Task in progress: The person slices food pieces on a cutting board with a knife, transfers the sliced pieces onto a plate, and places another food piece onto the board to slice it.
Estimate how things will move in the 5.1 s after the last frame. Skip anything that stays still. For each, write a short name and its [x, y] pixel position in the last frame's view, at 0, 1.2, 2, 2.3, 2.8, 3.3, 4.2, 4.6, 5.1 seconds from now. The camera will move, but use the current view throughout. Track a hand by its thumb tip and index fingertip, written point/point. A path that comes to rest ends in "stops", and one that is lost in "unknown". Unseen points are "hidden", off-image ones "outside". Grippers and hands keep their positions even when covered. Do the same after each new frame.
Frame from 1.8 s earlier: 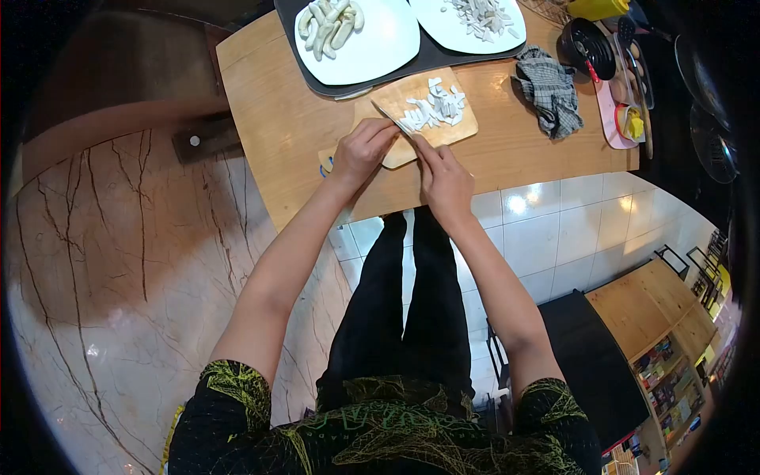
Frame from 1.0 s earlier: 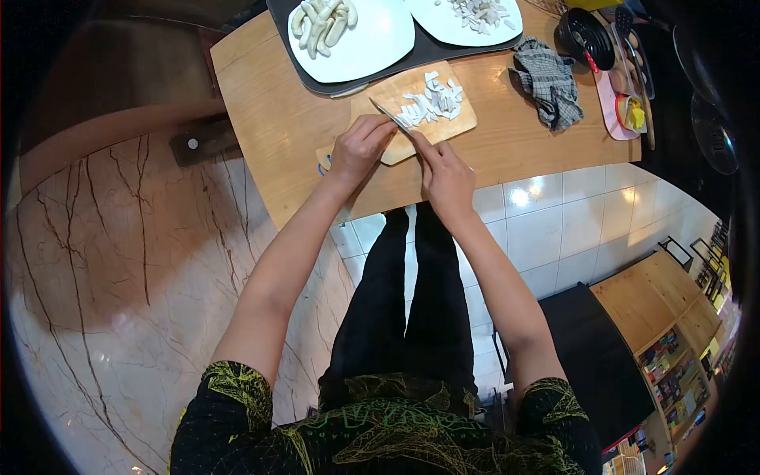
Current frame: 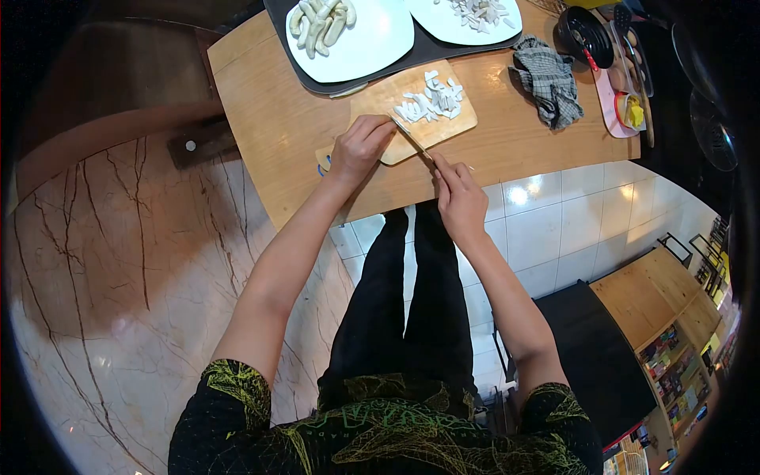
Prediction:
kitchen knife with yellow handle: [427, 156] [401, 127] [422, 144] [428, 162] [430, 161] [407, 135] [413, 138] [425, 153] [429, 153]
right hand: [438, 175]/[432, 153] [414, 148]/[408, 129] [433, 158]/[427, 140] [440, 180]/[434, 158] [441, 180]/[435, 158] [421, 156]/[413, 135] [424, 158]/[418, 138] [439, 173]/[430, 148] [440, 167]/[436, 149]

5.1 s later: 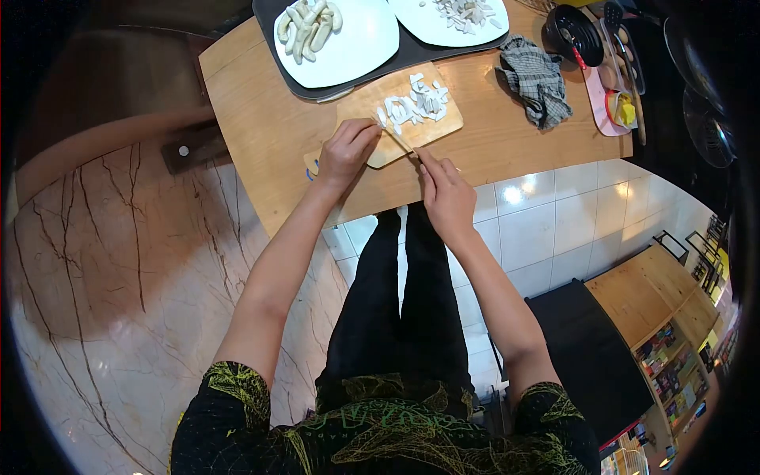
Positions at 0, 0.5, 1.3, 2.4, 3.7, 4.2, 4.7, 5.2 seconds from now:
kitchen knife with yellow handle: [414, 156] [418, 170] [404, 152] [412, 159] [391, 154] [409, 135] [431, 133] [409, 141]
pile of white food slices: [418, 102] [418, 102] [418, 102] [418, 102] [418, 102] [421, 102] [433, 98] [423, 100]
short white food piece: [379, 128] hidden hidden hidden hidden hidden [351, 139] hidden
right hand: [425, 170]/[421, 152] [433, 186]/[426, 166] [414, 169]/[409, 149] [423, 178]/[420, 158] [397, 182]/[392, 153] [418, 165]/[413, 137] [438, 155]/[435, 130] [420, 174]/[413, 144]

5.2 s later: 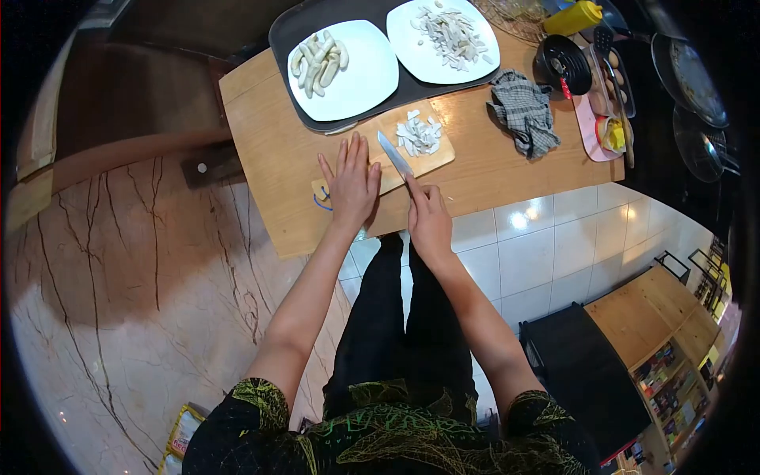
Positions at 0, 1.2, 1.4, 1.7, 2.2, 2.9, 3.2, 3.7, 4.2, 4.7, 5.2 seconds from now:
kitchen knife with yellow handle: [405, 172] [400, 176] [400, 176] [400, 176] [400, 176] [402, 168] [409, 181] [412, 187] stops
long pale food piece: [340, 129] [340, 129] [340, 129] [339, 130] [331, 139] [369, 147] [376, 154] stops
left hand: [377, 165]/[362, 139] [336, 152]/[319, 135] [335, 150]/[320, 133] [335, 151]/[322, 133] [323, 148]/[318, 144] [366, 159]/[361, 146] [365, 156]/[365, 152] [377, 171]/[380, 159] [373, 165]/[379, 158] [377, 173]/[383, 162] [378, 174]/[384, 158]
right hand: [415, 203]/[408, 175] [352, 148]/[367, 122] [350, 149]/[363, 125] [351, 150]/[364, 123] [350, 145]/[346, 125] [409, 195]/[408, 171] [413, 199]/[415, 174] [411, 205]/[416, 183] [416, 208]/[418, 187] [419, 200]/[419, 184] [421, 203]/[416, 183]

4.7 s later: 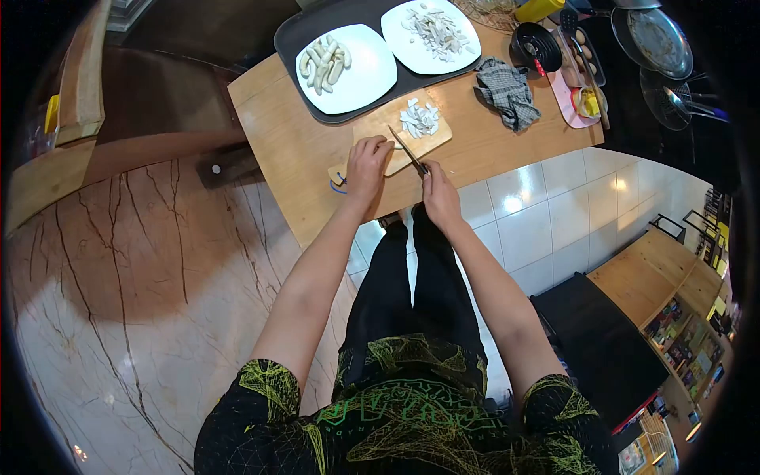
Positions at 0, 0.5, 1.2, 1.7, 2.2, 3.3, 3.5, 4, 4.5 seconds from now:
kitchen knife with yellow handle: [419, 166] [418, 164] [417, 158] [407, 151] [417, 159] [407, 149] [422, 159] [415, 154] [414, 155]
long pale food piece: [389, 146] [387, 142] [376, 141] [373, 144] [375, 140] stops
right hand: [426, 174]/[425, 162] [429, 177]/[422, 160] [438, 185]/[414, 157] [426, 178]/[402, 152] [435, 179]/[414, 155] [428, 173]/[404, 149] [447, 184]/[420, 158] [436, 178]/[413, 153] [432, 176]/[414, 151]

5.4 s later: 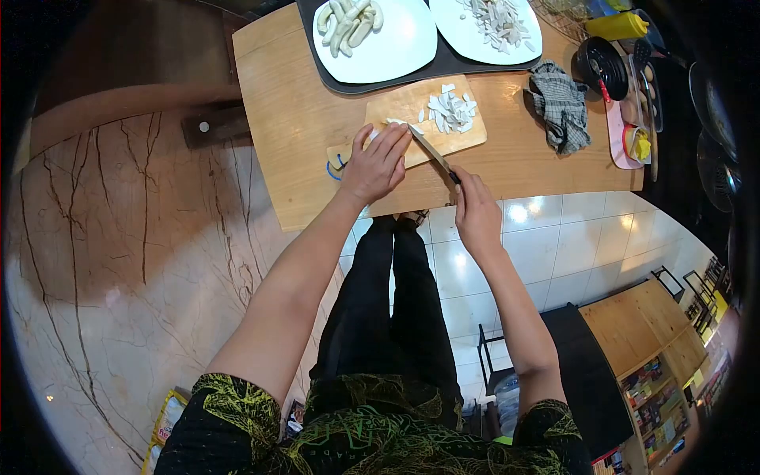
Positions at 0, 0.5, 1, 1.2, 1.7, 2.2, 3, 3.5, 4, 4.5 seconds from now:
kitchen knife with yellow handle: [450, 172] [427, 149] [427, 146] [428, 147] [429, 147] [449, 168] [445, 164] [443, 166] [429, 149] [428, 147]
right hand: [458, 187]/[454, 168] [435, 164]/[431, 144] [435, 162]/[432, 145] [438, 164]/[434, 146] [437, 162]/[434, 144] [454, 183]/[451, 163] [453, 182]/[448, 158] [458, 190]/[446, 161] [438, 173]/[432, 148] [439, 169]/[432, 145]

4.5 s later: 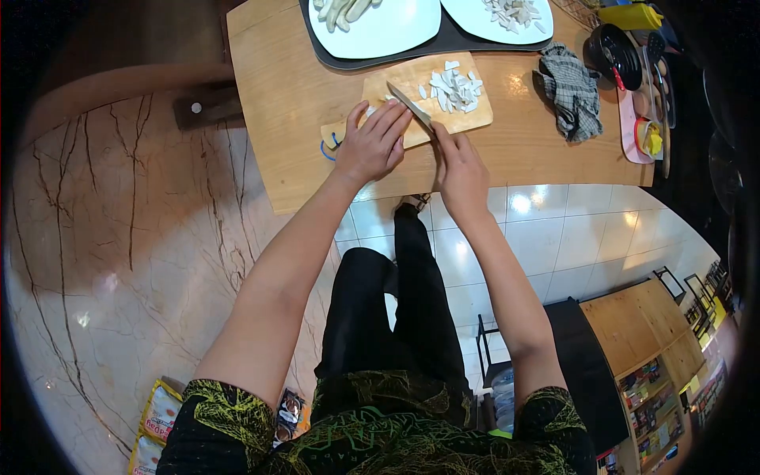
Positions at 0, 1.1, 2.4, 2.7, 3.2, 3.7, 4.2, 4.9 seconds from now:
kitchen knife with yellow handle: [430, 126] [434, 124] [443, 144] [423, 121] [448, 150] [419, 116] [449, 152] [440, 138]
right hand: [440, 151]/[434, 124] [447, 141]/[439, 118] [447, 158]/[443, 143] [428, 138]/[424, 122] [451, 164]/[448, 149] [425, 133]/[421, 117] [452, 167]/[450, 152] [444, 154]/[440, 139]

